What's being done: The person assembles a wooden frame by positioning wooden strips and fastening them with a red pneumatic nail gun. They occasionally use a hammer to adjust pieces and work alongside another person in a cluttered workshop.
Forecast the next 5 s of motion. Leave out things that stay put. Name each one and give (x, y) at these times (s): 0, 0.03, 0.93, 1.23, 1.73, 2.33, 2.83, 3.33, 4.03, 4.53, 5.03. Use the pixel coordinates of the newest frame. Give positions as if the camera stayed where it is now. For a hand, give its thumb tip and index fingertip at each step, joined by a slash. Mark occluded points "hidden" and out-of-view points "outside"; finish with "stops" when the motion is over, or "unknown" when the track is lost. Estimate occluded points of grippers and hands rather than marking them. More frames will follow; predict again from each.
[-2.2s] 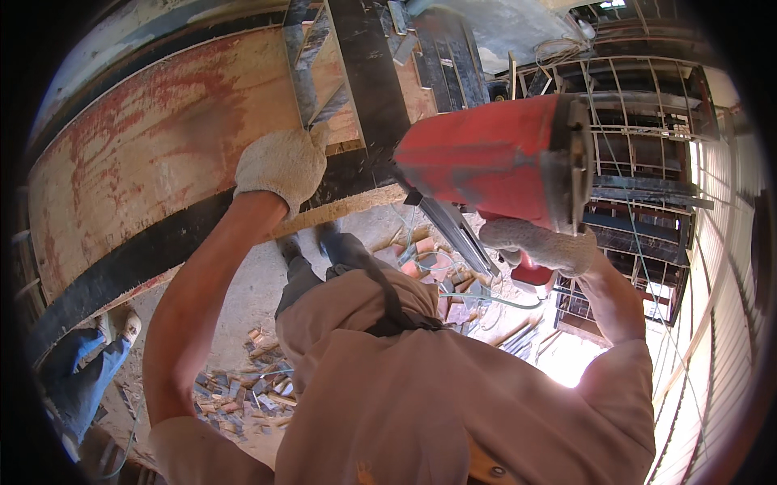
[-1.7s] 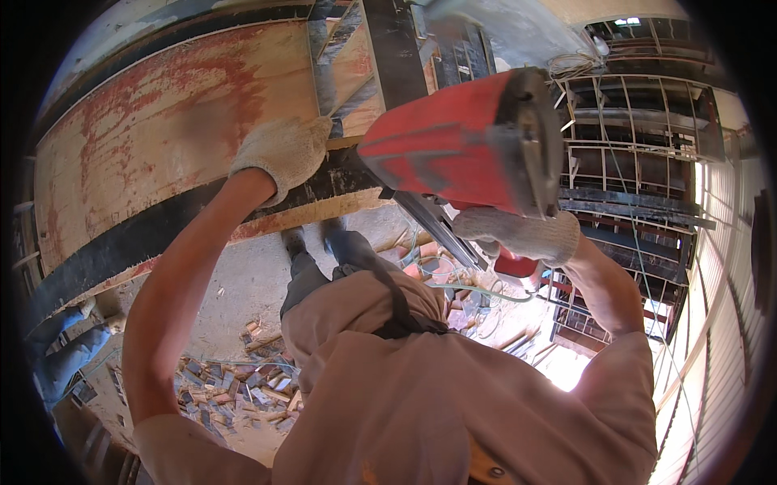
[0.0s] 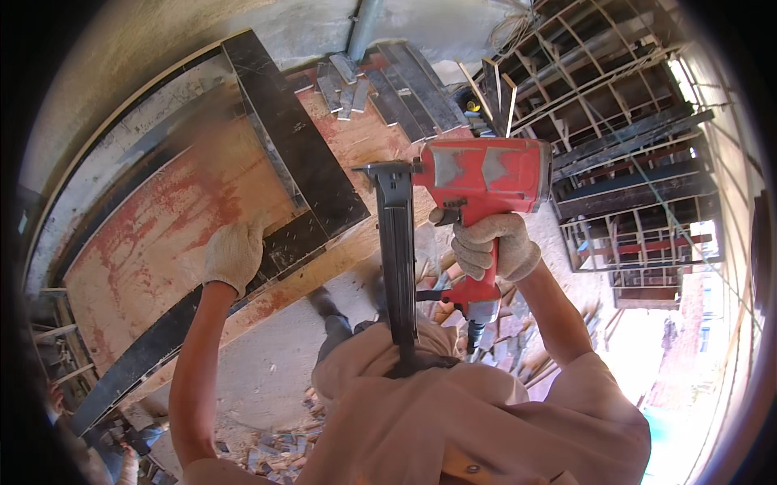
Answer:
red pneumatic nail gun: (459, 206) (460, 205) (477, 209) (470, 192) (459, 179) (464, 174) (461, 164) (461, 177) (455, 183) (460, 170) (457, 175)
curved black wooden frame: (194, 212) (192, 211) (206, 198) stops
silver strip of nails: hidden hidden hidden hidden hidden hidden (459, 173) hidden hidden (455, 200) hidden
left hand: (260, 225)/(256, 223) (261, 224)/(256, 222) (456, 287)/(457, 282) (456, 263)/(455, 260) (471, 231)/(469, 230) (483, 211)/(478, 217) (468, 168)/(468, 172) (422, 193)/(425, 197) (420, 198)/(431, 205) (442, 182)/(447, 191) (450, 191)/(445, 209)
right hand: (476, 231)/(436, 219) (476, 230)/(438, 219) (480, 210)/(472, 216) (467, 190)/(471, 195) (458, 190)/(461, 196) (488, 169)/(487, 163) (474, 185)/(471, 182) (464, 191)/(459, 192) (466, 211)/(464, 211) (464, 188)/(456, 192) (462, 202)/(467, 209)

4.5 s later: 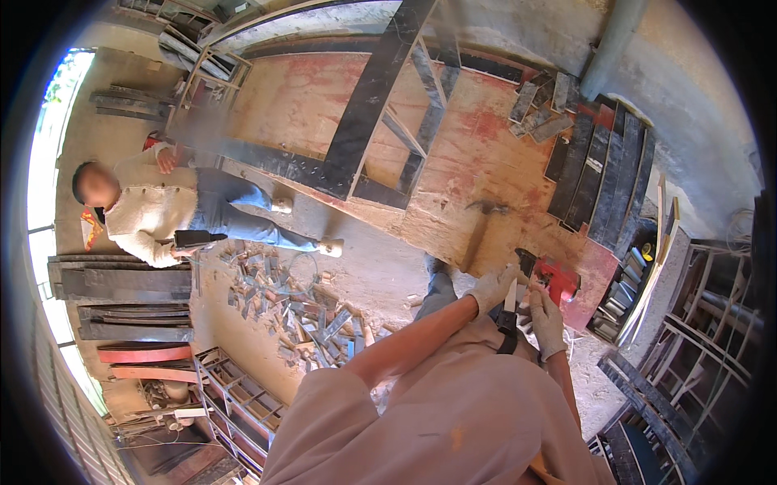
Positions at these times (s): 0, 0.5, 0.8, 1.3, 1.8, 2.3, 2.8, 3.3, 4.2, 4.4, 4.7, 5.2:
red pneumatic nail gun: (549, 281) (552, 284) (551, 281) (546, 282) (538, 283) (510, 304) (407, 247) (410, 246) (418, 241) (420, 242) (428, 247) (440, 244)
curved black wooden frame: (334, 109) (334, 109) (334, 109) (334, 109) (334, 109) (334, 109) (340, 83) (341, 85) (351, 92) (351, 92) (352, 92) (339, 114)
left hand: (515, 268)/(519, 281) (528, 286)/(514, 295) (527, 286)/(518, 294) (534, 315)/(512, 288) (476, 314)/(473, 278) (416, 288)/(409, 259) (334, 119)/(334, 115) (336, 124)/(332, 127) (323, 126)/(320, 131) (323, 127)/(323, 132) (318, 126)/(324, 136) (325, 157)/(313, 134)
right hand: (528, 296)/(524, 291) (524, 307)/(522, 316) (523, 297)/(520, 301) (560, 280)/(557, 282) (538, 284)/(531, 286) (500, 317)/(485, 311) (404, 256)/(413, 279) (405, 258)/(417, 279) (405, 258)/(416, 274) (407, 259)/(411, 268) (417, 261)/(403, 251) (433, 244)/(431, 243)

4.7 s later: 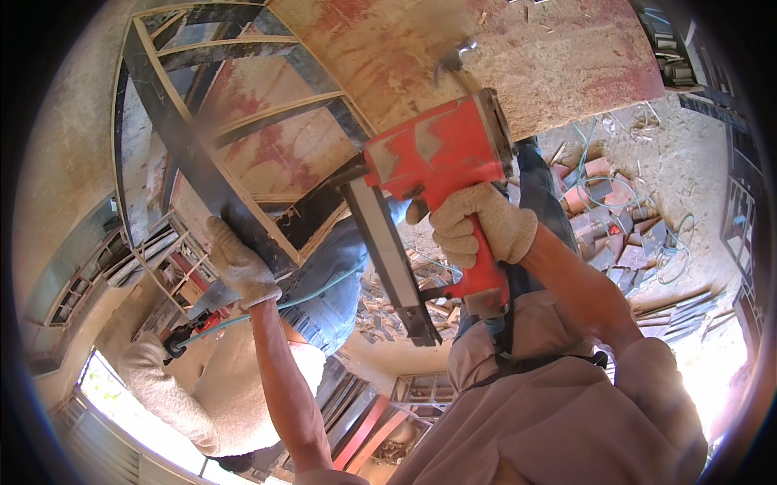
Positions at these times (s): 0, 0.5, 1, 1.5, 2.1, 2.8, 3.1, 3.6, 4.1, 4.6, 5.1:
red pneumatic nail gun: (431, 182) (448, 148) (448, 148) (460, 187) (416, 212) (394, 296) (401, 302) outside (142, 300) (180, 292) (183, 292)
curved black wooden frame: (212, 145) (230, 169) (236, 172) (240, 167) (248, 183) (219, 205) (218, 218) (197, 262) (215, 264) (227, 269) (227, 269)
short wooden strip: hidden hidden hidden hidden hidden hidden hidden (299, 278) (286, 256) (288, 260) (283, 268)
left hand: (208, 219)/(232, 209) (244, 231)/(218, 226) (258, 238)/(209, 227) (234, 207)/(232, 182) (218, 198)/(224, 165) (217, 202)/(231, 160) (218, 205)/(236, 167) (298, 293)/(294, 273) (278, 258)/(270, 229) (270, 254)/(255, 235) (266, 263)/(249, 244)
right hand: (437, 213)/(412, 218) (443, 155)/(439, 158) (444, 154)/(465, 155) (460, 189)/(462, 195) (417, 214)/(408, 207) (370, 314)/(364, 279) (377, 314)/(371, 289) outside (167, 328)/(168, 338) (200, 307)/(182, 312) (198, 309)/(185, 310)

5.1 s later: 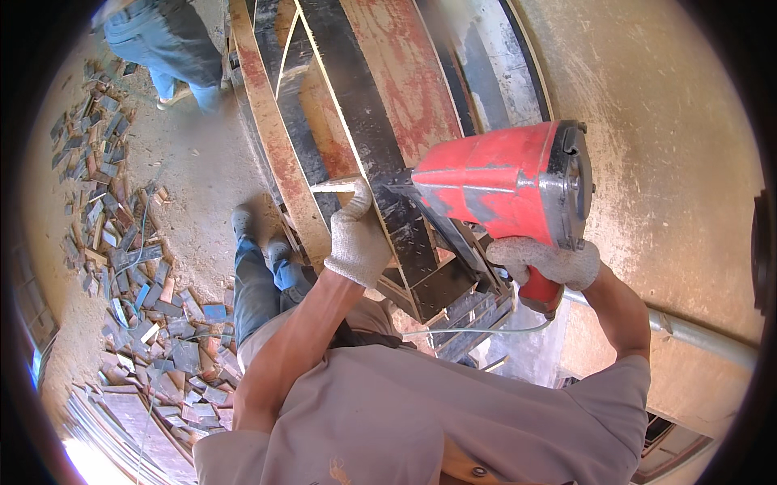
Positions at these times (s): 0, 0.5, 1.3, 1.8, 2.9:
red pneumatic nail gun: (498, 200) (511, 194) (534, 181) (476, 6) (509, 332)
curved black wooden frame: (388, 133) (388, 133) (388, 133) (345, 41) (445, 151)
left hand: (360, 177)/(390, 168) (345, 178)/(391, 170) (329, 187)/(358, 191) (279, 32)/(341, 29) (403, 159)/(404, 138)
right hand: (493, 249)/(516, 273) (505, 246)/(504, 247) (529, 240)/(533, 248) (490, 68)/(512, 75) (492, 329)/(491, 334)

